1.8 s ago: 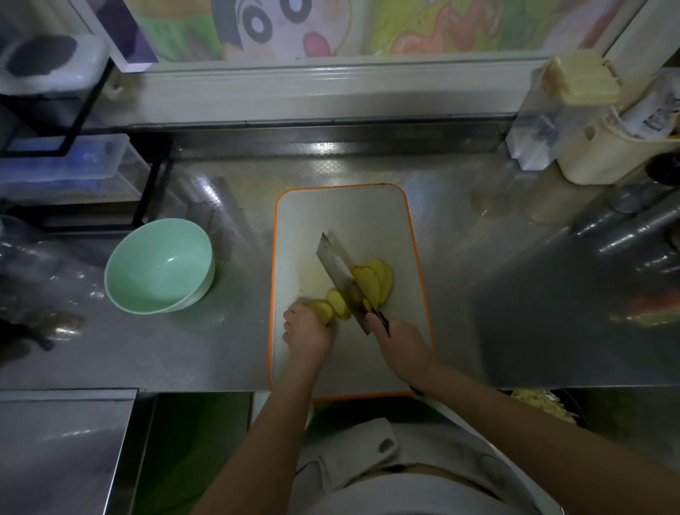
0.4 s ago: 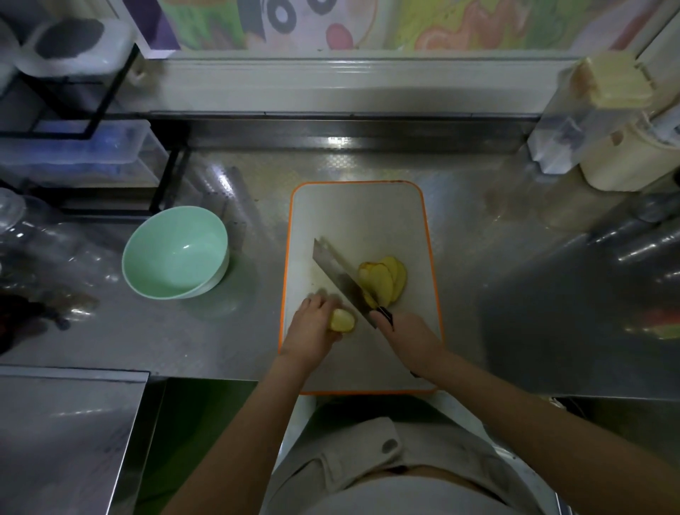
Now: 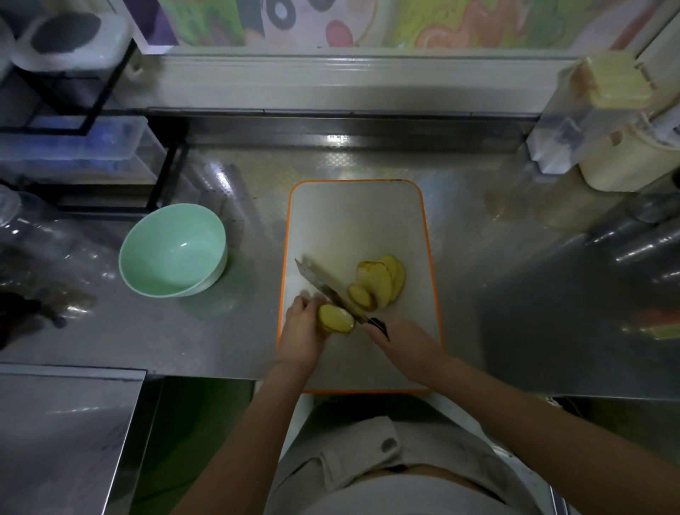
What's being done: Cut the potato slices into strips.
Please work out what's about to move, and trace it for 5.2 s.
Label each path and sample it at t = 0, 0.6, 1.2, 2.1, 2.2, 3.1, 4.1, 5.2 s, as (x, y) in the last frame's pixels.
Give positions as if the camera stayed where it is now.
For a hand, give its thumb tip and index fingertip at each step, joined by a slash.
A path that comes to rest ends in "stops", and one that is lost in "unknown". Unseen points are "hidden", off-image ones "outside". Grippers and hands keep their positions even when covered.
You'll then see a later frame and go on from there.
kitchen knife with black handle: (334, 291) (342, 288) (342, 285) (346, 282) (346, 282) (351, 281) (339, 288) (342, 280)
single potato slice: hidden (316, 323) (301, 290) (341, 303) (342, 303) hidden hidden hidden
left hand: (329, 324)/(324, 298) (311, 329)/(315, 314) (301, 311)/(304, 311) (337, 307)/(328, 309) (339, 309)/(332, 312) (332, 301)/(332, 300) (334, 307)/(328, 301) (333, 307)/(329, 300)
right hand: (366, 323)/(379, 342) (369, 322)/(378, 346) (369, 318)/(383, 344) (371, 316)/(378, 340) (372, 316)/(379, 340) (376, 310)/(380, 337) (368, 323)/(371, 333) (366, 313)/(382, 335)

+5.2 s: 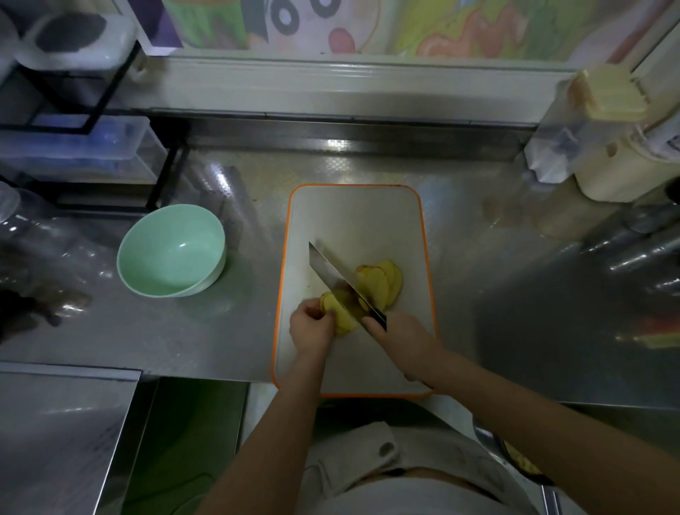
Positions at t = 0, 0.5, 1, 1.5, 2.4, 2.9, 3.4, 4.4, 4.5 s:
right hand: (364, 317)/(379, 339) (361, 325)/(375, 347) (362, 325)/(381, 352) (357, 337)/(361, 340) (361, 315)/(374, 343) (359, 326)/(372, 347) (354, 333)/(365, 353) (365, 311)/(373, 332) (365, 313)/(371, 336)

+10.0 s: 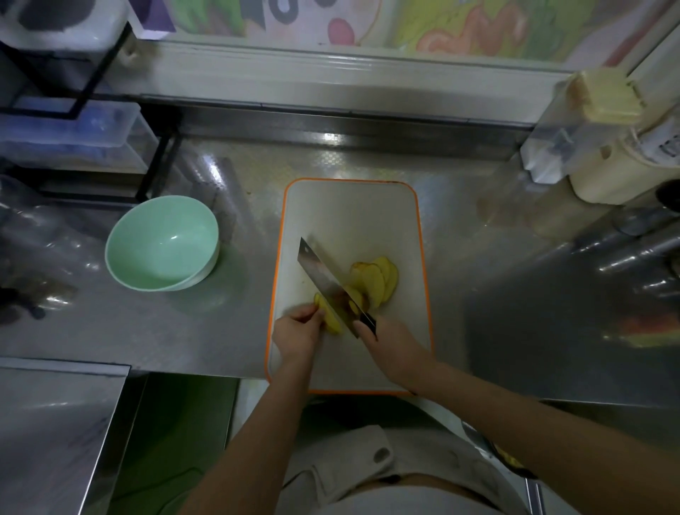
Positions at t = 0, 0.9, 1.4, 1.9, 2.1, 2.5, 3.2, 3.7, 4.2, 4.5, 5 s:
right hand: (355, 320)/(361, 340) (340, 320)/(346, 337) (349, 336)/(359, 353) (353, 309)/(371, 328) (345, 303)/(364, 323) (350, 308)/(369, 329) (349, 323)/(357, 343) (350, 327)/(358, 344) (340, 316)/(351, 336) (347, 330)/(356, 348) (347, 332)/(352, 349)

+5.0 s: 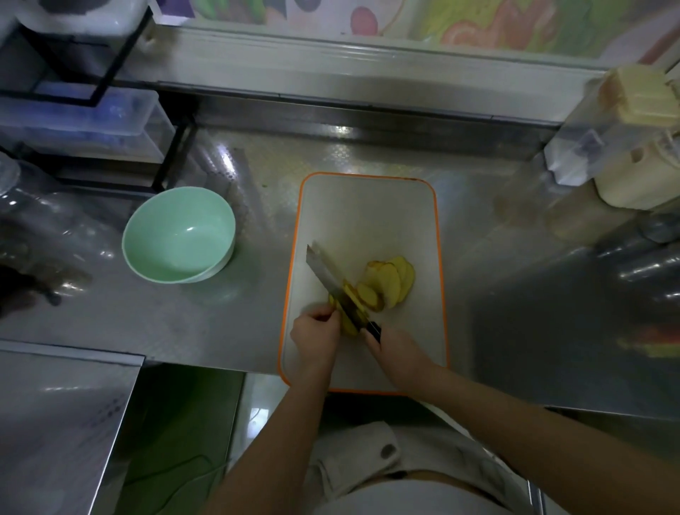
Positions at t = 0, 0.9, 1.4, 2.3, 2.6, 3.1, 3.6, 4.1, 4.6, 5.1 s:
right hand: (361, 332)/(367, 349) (371, 323)/(376, 343) (358, 322)/(365, 340) (358, 330)/(366, 346) (360, 325)/(365, 339) (369, 317)/(380, 337) (371, 334)/(377, 343) (370, 336)/(381, 353) (368, 333)/(376, 350) (358, 324)/(368, 345)

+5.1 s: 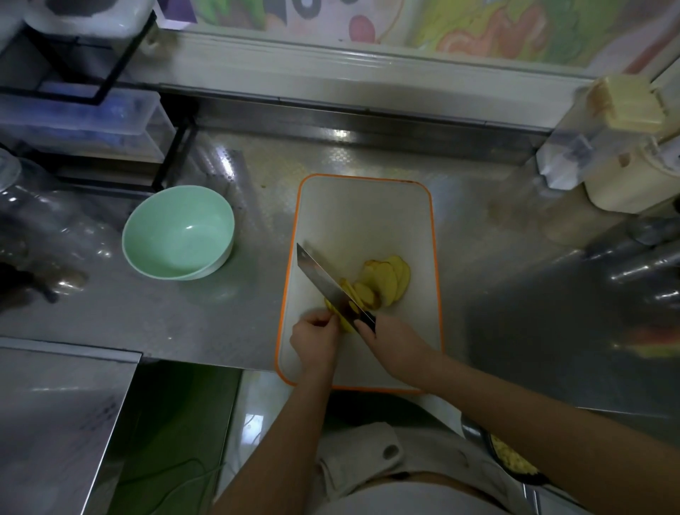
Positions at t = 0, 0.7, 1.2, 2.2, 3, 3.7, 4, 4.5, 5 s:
kitchen knife with black handle: (329, 288) (329, 289) (327, 284) (352, 275) (342, 288) (339, 292) (340, 288) (344, 291) (344, 296)
left hand: (332, 312)/(337, 315) (331, 312)/(336, 314) (332, 314)/(336, 316) (343, 327)/(352, 317) (331, 309)/(328, 311) (327, 317)/(334, 316) (328, 318)/(334, 319) (340, 322)/(339, 323) (338, 322)/(344, 327)
right hand: (355, 321)/(365, 341) (356, 325)/(364, 345) (353, 319)/(362, 336) (377, 312)/(387, 331) (363, 325)/(371, 343) (358, 325)/(371, 347) (360, 322)/(365, 339) (365, 326)/(376, 347) (365, 332)/(370, 350)

